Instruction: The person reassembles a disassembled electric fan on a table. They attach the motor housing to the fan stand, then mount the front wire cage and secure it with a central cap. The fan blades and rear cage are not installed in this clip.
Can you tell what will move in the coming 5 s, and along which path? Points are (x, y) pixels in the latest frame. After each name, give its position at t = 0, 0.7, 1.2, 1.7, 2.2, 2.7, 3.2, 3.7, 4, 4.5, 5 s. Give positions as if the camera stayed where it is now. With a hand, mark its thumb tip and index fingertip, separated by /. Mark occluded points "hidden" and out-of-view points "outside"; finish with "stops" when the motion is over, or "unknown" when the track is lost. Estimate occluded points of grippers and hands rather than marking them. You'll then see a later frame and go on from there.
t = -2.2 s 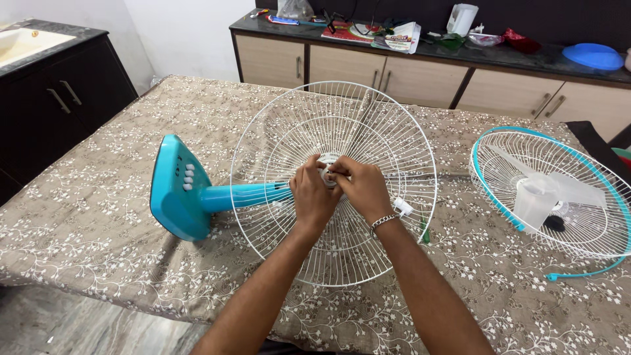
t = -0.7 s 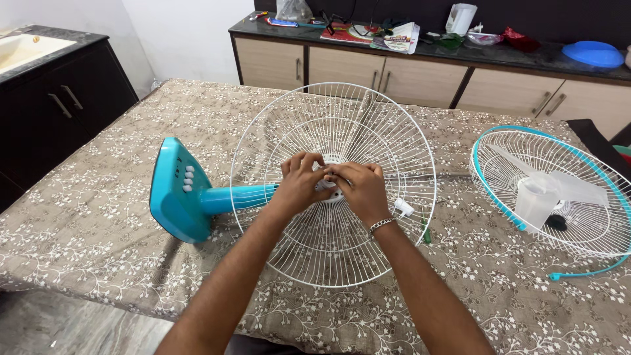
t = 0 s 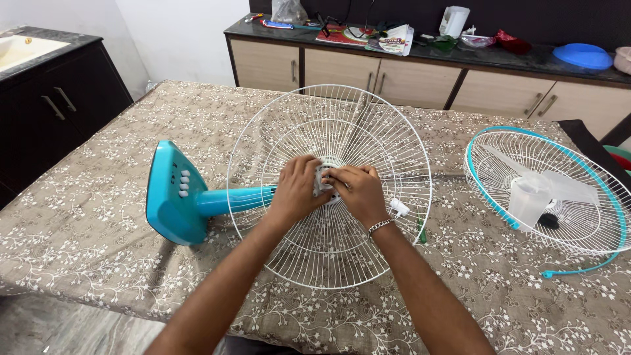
left hand: (332, 196)/(318, 160) (334, 183)/(315, 167) (331, 187)/(315, 168) (336, 189)/(321, 165) (327, 202)/(335, 167) (324, 201)/(322, 164) (331, 194)/(312, 173) (280, 166)/(249, 147) (241, 156)/(244, 159) (241, 154)/(241, 160) (243, 155)/(229, 142)
right hand: (329, 180)/(328, 175) (328, 178)/(326, 172) (328, 179)/(327, 174) (329, 179)/(326, 173) (329, 180)/(328, 173) (325, 180)/(326, 174) (325, 178)/(324, 174) (327, 183)/(331, 179) (328, 191)/(333, 185) (359, 172)/(363, 167) (415, 168)/(423, 165)

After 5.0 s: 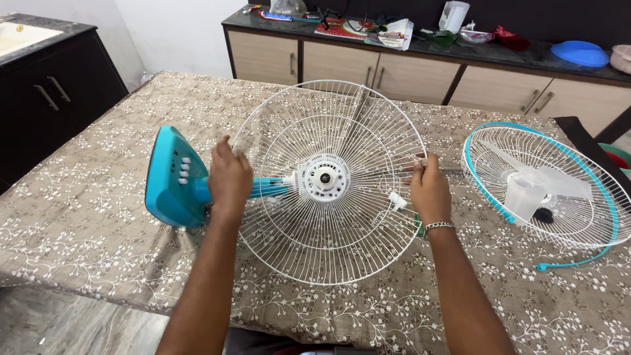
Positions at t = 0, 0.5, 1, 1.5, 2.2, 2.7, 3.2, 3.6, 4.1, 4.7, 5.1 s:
left hand: (241, 148)/(226, 134) (316, 201)/(323, 169) (322, 196)/(328, 167) (322, 188)/(324, 163) (327, 185)/(323, 162) (323, 185)/(330, 162) (325, 183)/(328, 160) (322, 195)/(329, 168) (324, 188)/(326, 164) (325, 176)/(315, 168) (324, 188)/(322, 167)
right hand: (413, 163)/(421, 160) (367, 167)/(381, 146) (324, 184)/(326, 175) (319, 175)/(323, 170) (320, 173)/(321, 166) (323, 176)/(324, 171) (323, 175)/(322, 170) (322, 180)/(320, 174) stops

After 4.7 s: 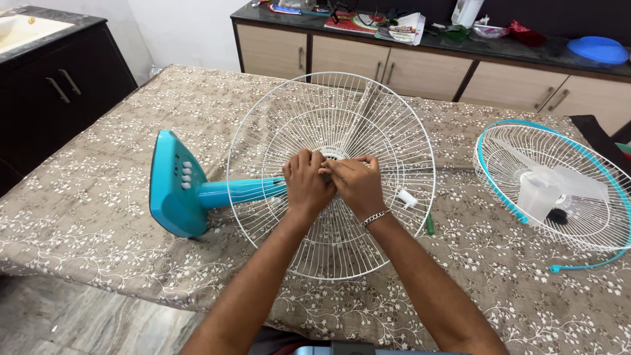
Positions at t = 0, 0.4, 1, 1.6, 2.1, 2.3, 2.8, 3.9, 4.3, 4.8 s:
left hand: (330, 171)/(321, 163) (329, 183)/(327, 161) (335, 173)/(330, 163) (327, 183)/(329, 159) (338, 176)/(319, 159) (336, 182)/(329, 151) (328, 182)/(332, 161) (342, 183)/(333, 161) (331, 188)/(331, 162) (331, 190)/(328, 164)
right hand: (326, 171)/(326, 163) (323, 173)/(326, 165) (412, 143)/(413, 148) (408, 134)/(408, 142) (407, 130)/(407, 136) (405, 131)/(405, 134) (409, 137)/(408, 143) (405, 127)/(406, 134) (404, 125)/(407, 130) (340, 171)/(344, 143)

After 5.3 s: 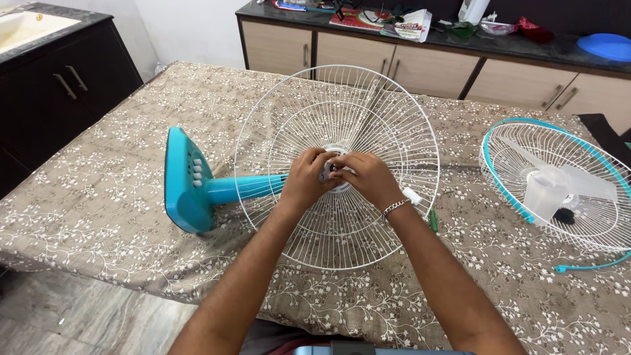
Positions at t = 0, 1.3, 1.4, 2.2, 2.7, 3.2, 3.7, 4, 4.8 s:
left hand: (342, 181)/(333, 153) (347, 177)/(327, 153) (345, 175)/(327, 153) (333, 181)/(350, 155) (349, 175)/(323, 144) (347, 164)/(318, 142) (337, 177)/(335, 145) (339, 175)/(331, 139) (348, 160)/(315, 149)
right hand: (333, 177)/(335, 164) (418, 131)/(423, 133) (417, 129)/(424, 130) (414, 125)/(420, 124) stops

